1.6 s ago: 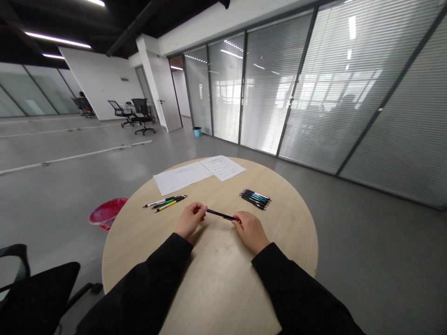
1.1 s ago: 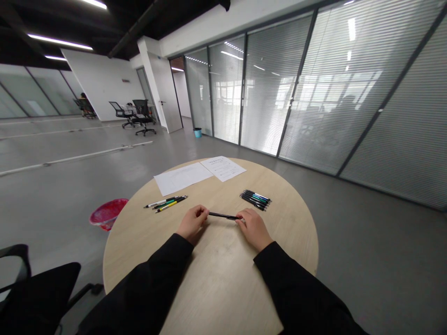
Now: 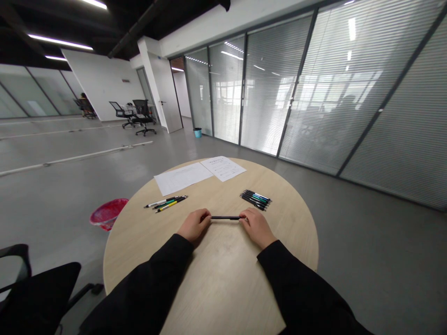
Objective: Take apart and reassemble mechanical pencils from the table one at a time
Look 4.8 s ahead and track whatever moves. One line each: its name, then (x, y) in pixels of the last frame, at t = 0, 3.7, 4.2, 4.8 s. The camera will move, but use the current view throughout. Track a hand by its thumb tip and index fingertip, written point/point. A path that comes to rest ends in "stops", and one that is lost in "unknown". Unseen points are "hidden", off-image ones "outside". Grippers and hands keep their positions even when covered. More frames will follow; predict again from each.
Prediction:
black mechanical pencil: (226, 218) (250, 207) stops
right hand: (241, 219)/(240, 220) (262, 214)/(262, 215) stops

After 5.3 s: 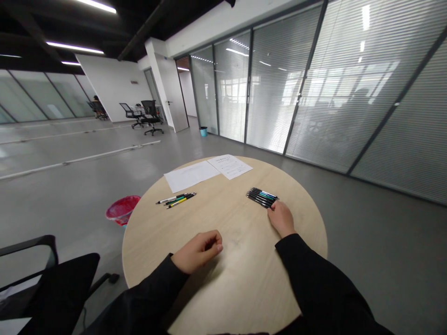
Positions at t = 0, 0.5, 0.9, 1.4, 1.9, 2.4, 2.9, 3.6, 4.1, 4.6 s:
yellow mechanical pencil with black grip: (177, 203) (177, 203) (182, 200) (183, 201) (200, 206) (217, 209) (227, 210) (229, 210) stops
left hand: (224, 246)/(217, 251) (189, 209)/(188, 210) (180, 204)/(179, 201) (180, 203)/(181, 205) (195, 207)/(195, 209) (214, 213)/(215, 215) (231, 213)/(228, 216) (218, 209)/(216, 208) stops
right hand: (271, 208)/(271, 209) (270, 208)/(271, 207) (270, 208)/(271, 207) (268, 209)/(267, 211) (267, 210)/(265, 212) (264, 211)/(262, 211) (235, 216)/(233, 216) (241, 212)/(239, 212) (248, 208)/(246, 206) (248, 209)/(248, 207)

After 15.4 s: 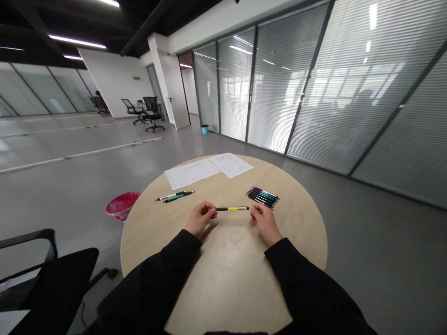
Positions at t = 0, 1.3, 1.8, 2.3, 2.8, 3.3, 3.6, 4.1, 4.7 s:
yellow mechanical pencil with black grip: (233, 208) (231, 211) (229, 212) (226, 215) (226, 217) (226, 216) (226, 216) (228, 214) (230, 214)
left hand: (218, 209)/(214, 211) (217, 209)/(214, 210) (216, 207)/(213, 206) (214, 204)/(216, 203) (215, 204)/(217, 203) (214, 204)/(216, 204) (215, 204)/(216, 205) (214, 204)/(215, 206) (217, 208)/(214, 220)
right hand: (250, 206)/(249, 211) (243, 215)/(243, 213) (241, 217)/(240, 220) (236, 224)/(238, 233) (235, 226)/(233, 234) (235, 224)/(234, 231) (235, 224)/(235, 232) (237, 220)/(235, 226) (242, 214)/(241, 220)

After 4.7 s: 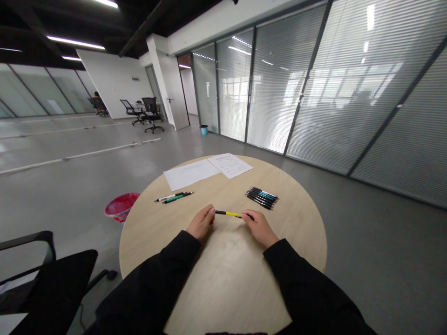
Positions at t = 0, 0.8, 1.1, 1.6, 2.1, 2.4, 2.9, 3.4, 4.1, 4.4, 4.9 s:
left hand: (216, 209)/(213, 220) (218, 209)/(215, 214) (217, 208)/(213, 218) (217, 209)/(215, 215) (217, 209)/(212, 221) (216, 207)/(214, 216) (219, 210)/(215, 213) (218, 208)/(214, 213) (219, 211)/(216, 212) (218, 209)/(215, 214) (217, 208)/(212, 218)

